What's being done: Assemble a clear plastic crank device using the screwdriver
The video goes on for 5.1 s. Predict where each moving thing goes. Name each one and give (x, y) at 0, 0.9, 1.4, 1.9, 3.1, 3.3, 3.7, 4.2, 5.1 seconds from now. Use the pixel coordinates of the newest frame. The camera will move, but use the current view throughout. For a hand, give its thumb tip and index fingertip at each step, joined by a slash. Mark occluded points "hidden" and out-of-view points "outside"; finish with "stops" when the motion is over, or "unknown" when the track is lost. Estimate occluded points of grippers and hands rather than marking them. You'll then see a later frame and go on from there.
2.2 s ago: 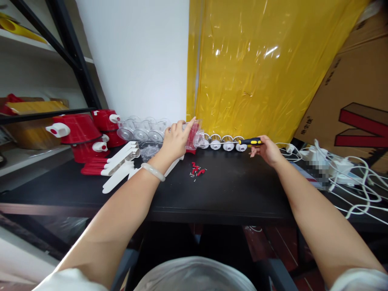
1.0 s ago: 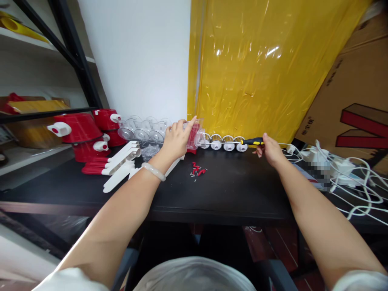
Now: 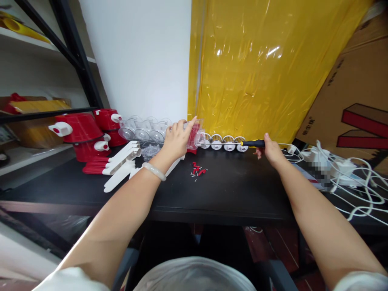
right hand: (264, 132)/(258, 147) (260, 135)/(260, 148) stops

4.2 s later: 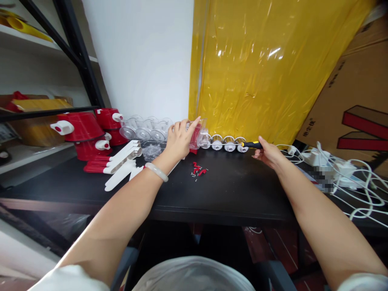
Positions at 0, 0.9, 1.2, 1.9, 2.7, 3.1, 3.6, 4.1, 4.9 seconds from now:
black and yellow screwdriver: (249, 145) (250, 145) (250, 144) (271, 139) (250, 150) stops
clear plastic housing with white crank: (199, 136) (199, 135) (199, 135) (202, 133) (208, 137) (208, 140) stops
left hand: (186, 142)/(199, 118) (186, 142)/(199, 117) (186, 141)/(199, 117) (194, 142)/(200, 116) (212, 155)/(195, 123) (212, 157)/(195, 127) (211, 157)/(195, 129) (211, 158)/(195, 130) (207, 156)/(195, 140)
right hand: (258, 136)/(257, 146) (258, 136)/(258, 146) (260, 136)/(260, 145) (289, 129)/(283, 138) (260, 136)/(257, 145) stops

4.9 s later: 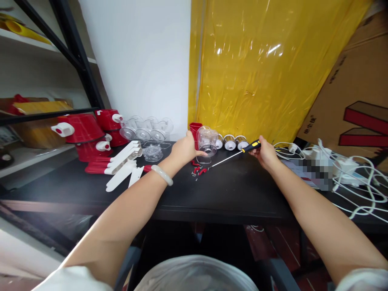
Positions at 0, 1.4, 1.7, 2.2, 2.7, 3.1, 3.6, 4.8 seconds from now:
left hand: (207, 155)/(195, 139) (209, 165)/(206, 165) (209, 165)/(207, 165) (209, 164)/(207, 164) (210, 164)/(207, 164) (210, 164)/(207, 164) (210, 164)/(207, 164) (208, 158)/(196, 124)

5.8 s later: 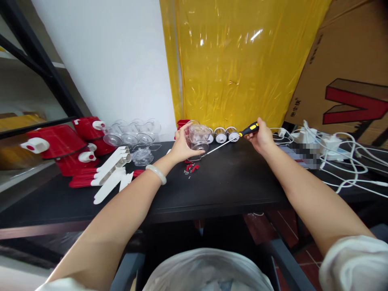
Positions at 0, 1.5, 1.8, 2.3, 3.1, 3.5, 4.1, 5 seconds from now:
black and yellow screwdriver: (246, 132) (254, 129) (254, 129) (251, 130) (249, 130) (246, 131) (239, 134) (240, 136)
clear plastic housing with white crank: (197, 137) (191, 140) (192, 141) (194, 143) (193, 142) (192, 142) (186, 142) (186, 142)
left hand: (203, 153)/(190, 124) (191, 156)/(192, 123) (192, 157)/(193, 124) (193, 160)/(196, 126) (192, 159)/(195, 126) (191, 158)/(193, 125) (185, 157)/(188, 125) (184, 157)/(188, 124)
right hand: (259, 115)/(256, 126) (272, 114)/(265, 126) (271, 113)/(265, 126) (267, 113)/(263, 125) (265, 115)/(260, 125) (262, 117)/(258, 126) (253, 123)/(246, 130) (249, 128)/(246, 130)

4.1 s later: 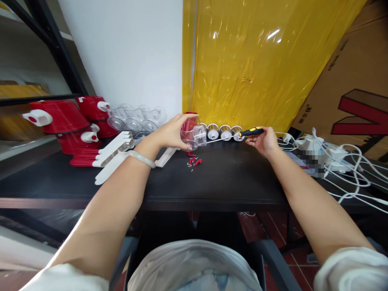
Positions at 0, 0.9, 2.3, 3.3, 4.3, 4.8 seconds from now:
right hand: (262, 124)/(254, 130) (257, 129)/(254, 130) (255, 126)/(253, 133) (255, 132)/(248, 132) (254, 129)/(250, 132) (257, 125)/(252, 133)

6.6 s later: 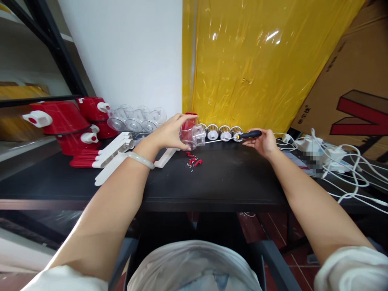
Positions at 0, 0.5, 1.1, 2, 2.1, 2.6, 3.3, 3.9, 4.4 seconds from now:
black and yellow screwdriver: (244, 136) (243, 136) (243, 136) (241, 137) (241, 137) (239, 139) stops
clear plastic housing with white crank: (193, 134) (192, 135) (193, 135) (190, 138) (190, 138) (188, 140) (187, 140) stops
left hand: (189, 149)/(197, 118) (189, 149)/(197, 117) (190, 150)/(197, 118) (187, 152)/(195, 122) (186, 152)/(195, 123) (183, 153)/(193, 124) (186, 150)/(191, 122) (187, 144)/(187, 123) (187, 145)/(187, 125)
right hand: (261, 125)/(251, 131) (253, 127)/(250, 131) (255, 129)/(249, 131) (251, 132)/(247, 132) (250, 132)/(246, 132) (249, 128)/(247, 137) (245, 132)/(242, 136) (245, 138)/(243, 138) (247, 131)/(244, 141)

